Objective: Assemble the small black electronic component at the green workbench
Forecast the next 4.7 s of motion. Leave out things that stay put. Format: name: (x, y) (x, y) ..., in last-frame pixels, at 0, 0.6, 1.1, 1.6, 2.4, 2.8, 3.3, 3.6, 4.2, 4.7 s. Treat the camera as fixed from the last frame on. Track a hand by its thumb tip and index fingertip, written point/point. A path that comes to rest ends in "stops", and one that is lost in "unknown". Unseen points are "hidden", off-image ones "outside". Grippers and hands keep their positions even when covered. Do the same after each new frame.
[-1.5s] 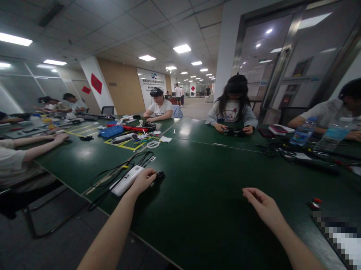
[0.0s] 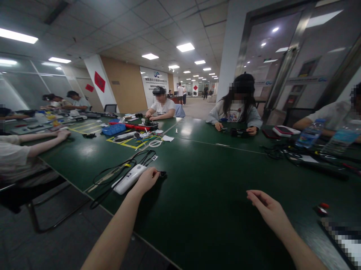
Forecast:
small black electronic component: (162, 175) (162, 174) (162, 174) (162, 174) (162, 173) (159, 172) (187, 175) (236, 198) (237, 202) (236, 204)
left hand: (160, 173)/(158, 176) (158, 173)/(158, 175) (159, 173)/(159, 174) (159, 173)/(159, 172) (159, 175)/(158, 175) (158, 174)/(157, 172) (183, 181)/(187, 175) (225, 201)/(235, 195) (221, 200)/(233, 197) (222, 201)/(233, 197)
right hand: (251, 194)/(248, 193) (251, 195)/(248, 193) (250, 195)/(247, 193) (250, 196)/(246, 193) (250, 196)/(247, 194) (250, 196)/(246, 194) (251, 195)/(247, 195) (253, 199)/(248, 193) (243, 209)/(237, 201) (238, 210)/(233, 201)

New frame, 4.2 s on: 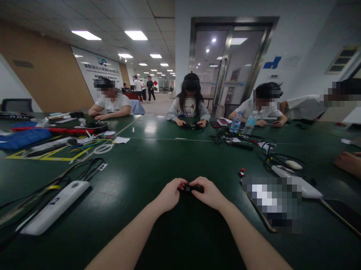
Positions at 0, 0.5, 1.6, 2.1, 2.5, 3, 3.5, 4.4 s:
small black electronic component: (190, 187) (189, 189) (188, 185) (187, 186) (187, 186) (171, 183) (109, 184) (109, 183)
tiny metallic insert piece: hidden hidden (203, 171) (189, 183) (189, 184) hidden hidden hidden
left hand: (177, 191)/(187, 184) (178, 191)/(187, 184) (179, 190)/(187, 182) (186, 187)/(190, 183) (186, 187)/(189, 186) (167, 179)/(168, 181) (103, 180)/(105, 181) (104, 184)/(106, 183)
right hand: (194, 192)/(189, 187) (190, 194)/(186, 188) (203, 174)/(202, 170) (190, 188)/(189, 183) (192, 184)/(190, 181) (200, 176)/(195, 178) stops

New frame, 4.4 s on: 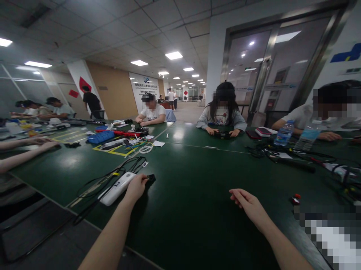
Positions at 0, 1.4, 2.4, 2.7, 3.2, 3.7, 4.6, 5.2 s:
small black electronic component: (150, 179) (150, 179) (150, 179) (151, 179) (150, 179) (151, 179) (150, 178) (171, 180)
left hand: (147, 179)/(147, 179) (147, 178)/(148, 179) (149, 179)/(148, 181) (150, 180)/(148, 179) (148, 179)/(148, 180) (149, 180)/(148, 181) (149, 178)/(147, 181) (166, 179)/(167, 178)

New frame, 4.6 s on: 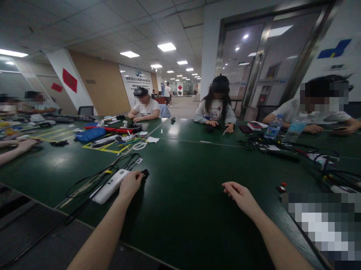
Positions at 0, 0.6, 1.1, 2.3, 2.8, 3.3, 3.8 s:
small black electronic component: (145, 174) (166, 175) (221, 194) (221, 196) (216, 193) (216, 192) (215, 190)
tiny metallic insert piece: hidden hidden hidden hidden (223, 183) (241, 176) (219, 186)
left hand: (143, 174)/(142, 177) (161, 174)/(162, 173) (209, 191)/(214, 190) (214, 199)/(217, 192) (213, 200)/(216, 189) (211, 199)/(214, 187) (214, 190)/(215, 186)
right hand: (227, 185)/(222, 186) (228, 184)/(222, 185) (226, 199)/(221, 189) (220, 201)/(218, 196) (225, 188)/(224, 185) (245, 178)/(242, 175) (223, 189)/(220, 183)

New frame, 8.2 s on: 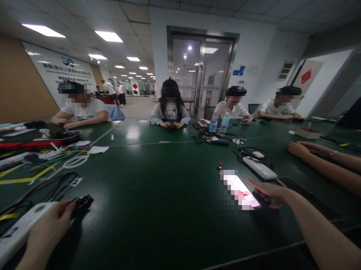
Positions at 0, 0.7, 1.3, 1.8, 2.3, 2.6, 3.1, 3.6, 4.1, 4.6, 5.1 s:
small black electronic component: (83, 204) (126, 188) (177, 185) (177, 188) (153, 184) (118, 187) (102, 191) (102, 192) (102, 193) (99, 192) (95, 195)
left hand: (70, 203)/(73, 204) (119, 189)/(121, 189) (173, 186)/(175, 187) (173, 189)/(175, 189) (150, 185)/(150, 186) (113, 187)/(113, 189) (96, 194)/(95, 196) (95, 196)/(94, 197) (95, 194)/(97, 195) (91, 194)/(92, 194) (79, 199)/(85, 192)
right hand: (249, 179)/(257, 192) (251, 170)/(248, 170) (180, 188)/(175, 181) (177, 193)/(173, 187) (183, 183)/(179, 180) stops

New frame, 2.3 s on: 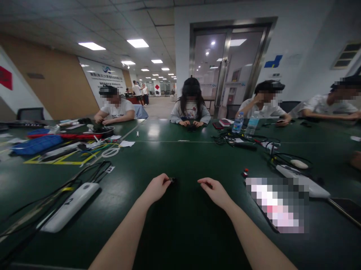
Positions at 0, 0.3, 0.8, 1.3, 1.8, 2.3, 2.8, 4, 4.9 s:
small black electronic component: (173, 181) (142, 179) (129, 180) (129, 182) (129, 182) (127, 181) stops
left hand: (170, 182)/(170, 182) (138, 179)/(138, 180) (124, 182)/(124, 184) (124, 183)/(123, 185) (124, 182)/(125, 183) (121, 182)/(122, 182) (112, 184)/(117, 179) (118, 183)/(119, 182) (122, 181)/(121, 181)

